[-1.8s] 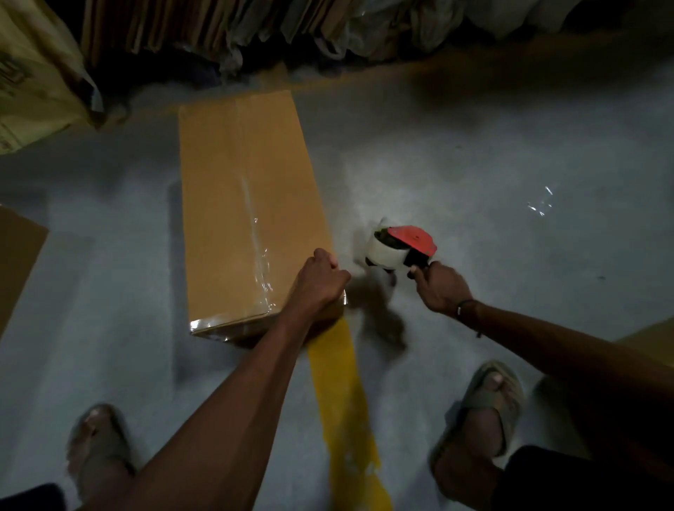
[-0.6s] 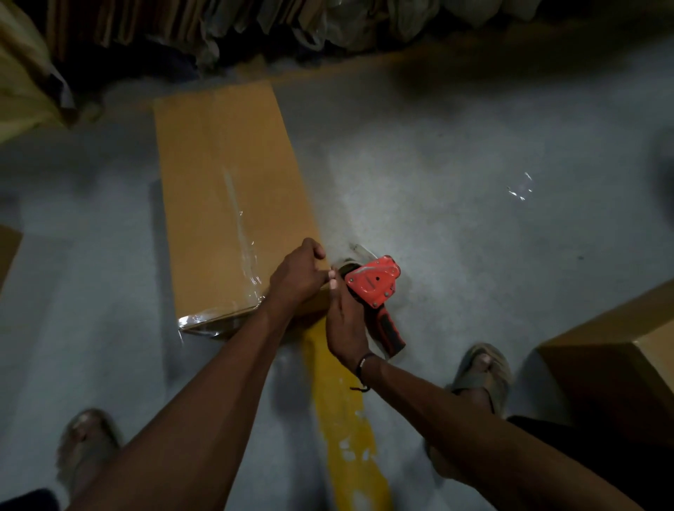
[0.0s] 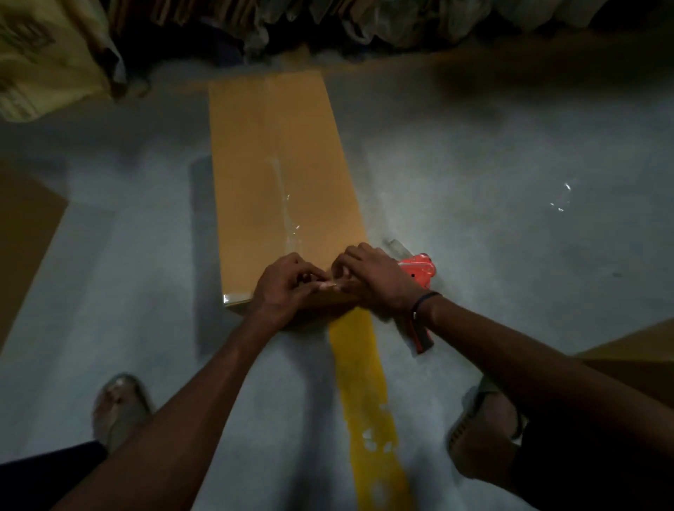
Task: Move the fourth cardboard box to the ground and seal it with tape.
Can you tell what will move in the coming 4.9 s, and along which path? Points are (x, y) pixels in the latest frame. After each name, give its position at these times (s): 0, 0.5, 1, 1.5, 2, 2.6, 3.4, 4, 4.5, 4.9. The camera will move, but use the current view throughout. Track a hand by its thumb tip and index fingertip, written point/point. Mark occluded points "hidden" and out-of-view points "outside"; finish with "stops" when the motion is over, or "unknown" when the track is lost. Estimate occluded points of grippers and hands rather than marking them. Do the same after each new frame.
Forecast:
brown cardboard box: (284, 192) (276, 190) (270, 195) (269, 197) (269, 196) (269, 196) (279, 209) (286, 213) (268, 190) hidden
left hand: (323, 288)/(325, 278) (284, 300)/(294, 272) (238, 312)/(251, 273) (231, 313)/(237, 281) (218, 324)/(235, 291) (288, 277)/(218, 276) (252, 313)/(225, 301) (248, 238)/(222, 234) (226, 242)/(202, 213) outside
right hand: (337, 284)/(337, 273) (345, 283)/(332, 265) (358, 276)/(339, 272) (344, 283)/(336, 274) (355, 291)/(337, 276) (319, 290)/(363, 235) (337, 298)/(369, 266) (333, 244)/(368, 222) (345, 228)/(368, 197) unknown

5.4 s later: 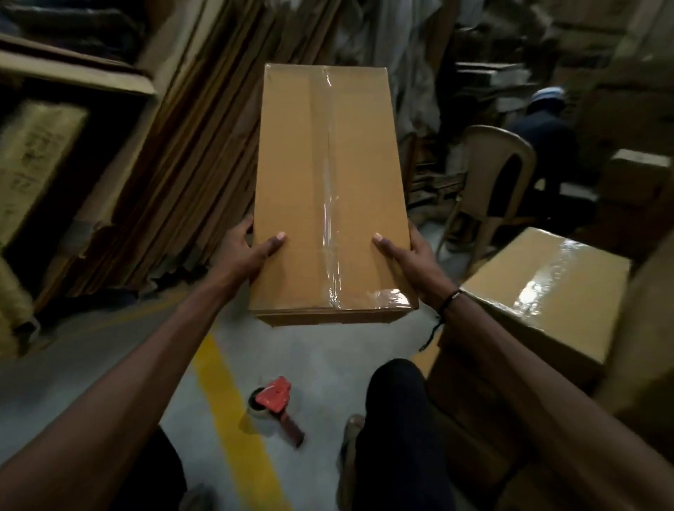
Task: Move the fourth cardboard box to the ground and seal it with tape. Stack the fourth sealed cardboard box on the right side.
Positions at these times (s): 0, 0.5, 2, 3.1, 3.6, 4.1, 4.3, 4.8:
brown cardboard box: (330, 195) (397, 211) (395, 335) (390, 338) stops
left hand: (285, 234)/(270, 216) (359, 223)/(341, 206) (375, 315)/(370, 301) (362, 308)/(364, 306) (271, 287)/(272, 278) outside outside outside
right hand: (375, 237)/(395, 219) (434, 240)/(453, 235) (404, 328)/(422, 343) (392, 316)/(393, 312) (341, 283)/(332, 280) (222, 298)/(210, 299) (163, 315)/(152, 319) outside

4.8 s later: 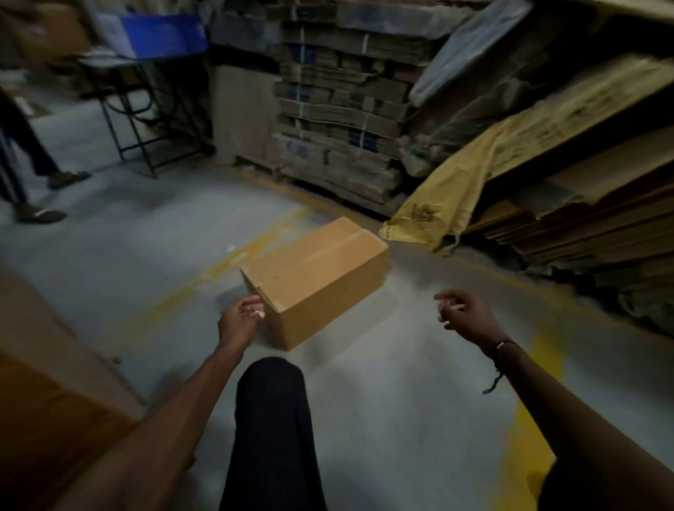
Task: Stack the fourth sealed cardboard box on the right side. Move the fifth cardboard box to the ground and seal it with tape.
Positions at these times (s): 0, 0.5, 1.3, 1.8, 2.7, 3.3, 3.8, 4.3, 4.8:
brown cardboard box: (318, 276) (318, 276) (323, 275) (378, 306) (512, 390) (507, 384) (506, 382) (505, 379) (497, 386)
left hand: (261, 319)/(261, 306) (256, 286)/(241, 283) (279, 282)/(253, 277) (352, 337)/(326, 319) (445, 383)/(436, 351) (494, 439)/(449, 386) (443, 391)/(428, 343) (432, 372)/(421, 334) (478, 393)/(479, 376)
right hand: (446, 307)/(438, 305) (313, 285)/(331, 287) (308, 302)/(332, 303) (406, 336)/(418, 324) (518, 440)/(549, 441) (538, 417)/(567, 438) (576, 419)/(644, 442) (566, 428)/(627, 455) outside

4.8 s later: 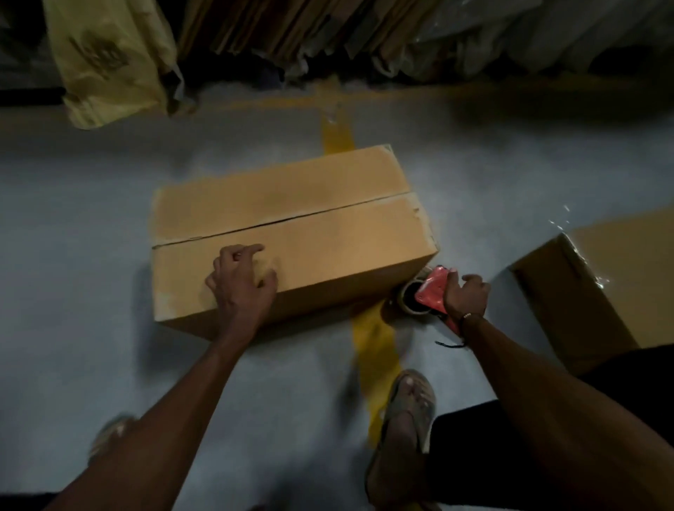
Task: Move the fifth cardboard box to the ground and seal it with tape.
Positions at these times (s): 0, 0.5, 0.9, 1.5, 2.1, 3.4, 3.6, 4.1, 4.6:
red tape dispenser: (432, 293) (433, 291) (437, 293) (503, 233) outside (5, 87) outside outside (32, 162)
left hand: (271, 270)/(263, 249) (351, 281)/(346, 255) (349, 278)/(350, 254) (286, 275)/(299, 261) (33, 279)/(101, 299) (12, 186)/(31, 175) outside/(17, 180) (28, 203)/(37, 200) (57, 215)/(60, 213)
right hand: (454, 270)/(463, 281) (437, 294)/(450, 316) (444, 288)/(451, 328) (551, 249)/(471, 292) (219, 143)/(203, 248) (140, 96)/(139, 182) (134, 104)/(145, 192) (124, 106)/(132, 192) (139, 126)/(165, 199)

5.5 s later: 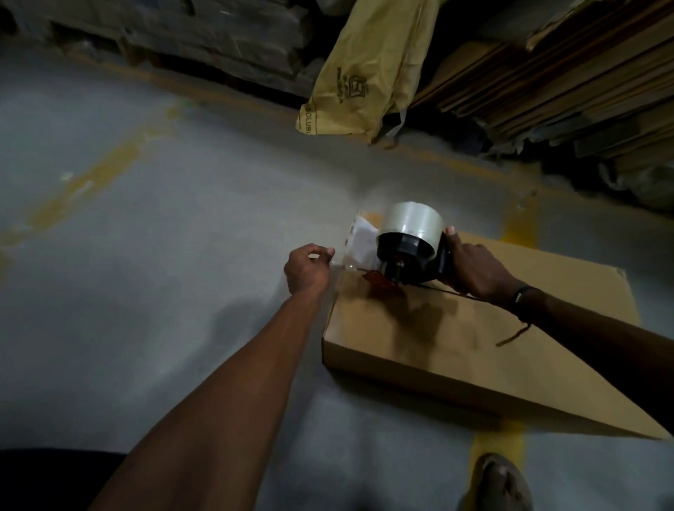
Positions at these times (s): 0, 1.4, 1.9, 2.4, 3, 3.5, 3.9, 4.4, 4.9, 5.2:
red tape dispenser: (403, 249) (440, 270) (513, 286) (516, 289) (624, 332) (633, 335) (658, 346) outside outside outside
left hand: (332, 250)/(331, 257) (351, 261)/(346, 260) (342, 242)/(339, 243) (484, 343)/(472, 294) (550, 382)/(519, 306) (629, 448)/(563, 341) (615, 441)/(559, 337) outside/(600, 333) outside/(619, 308) outside/(648, 330)
right hand: (447, 236)/(445, 271) (483, 270)/(488, 243) (560, 281)/(539, 300) (556, 283)/(546, 326) outside/(656, 348) outside/(662, 371) outside outside outside outside

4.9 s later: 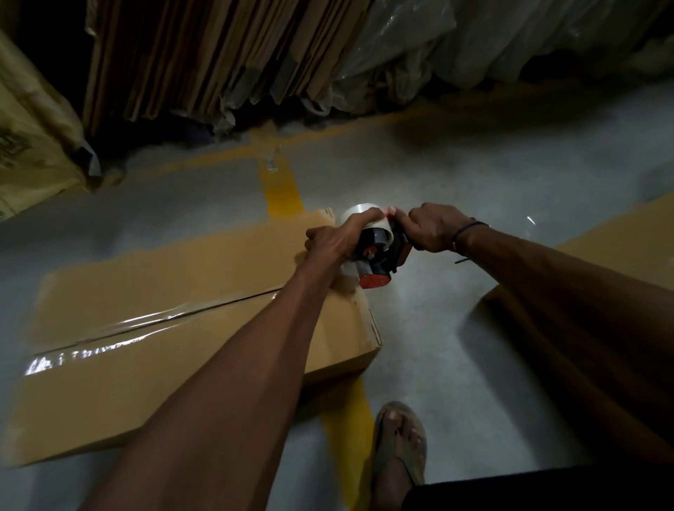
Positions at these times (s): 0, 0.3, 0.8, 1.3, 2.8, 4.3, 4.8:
red tape dispenser: (374, 247) (371, 245) (373, 246) (387, 252) (420, 332) stops
left hand: (383, 209)/(324, 229) (374, 212)/(349, 234) (389, 206)/(355, 237) (398, 220)/(344, 241) (361, 303)/(336, 263) (114, 396)/(58, 351) (110, 374)/(46, 349)
right hand: (390, 212)/(414, 241) (389, 212)/(416, 238) (392, 214)/(414, 245) (407, 223)/(432, 251) (352, 262)/(350, 255) (50, 388)/(66, 347) (195, 345)/(187, 323)

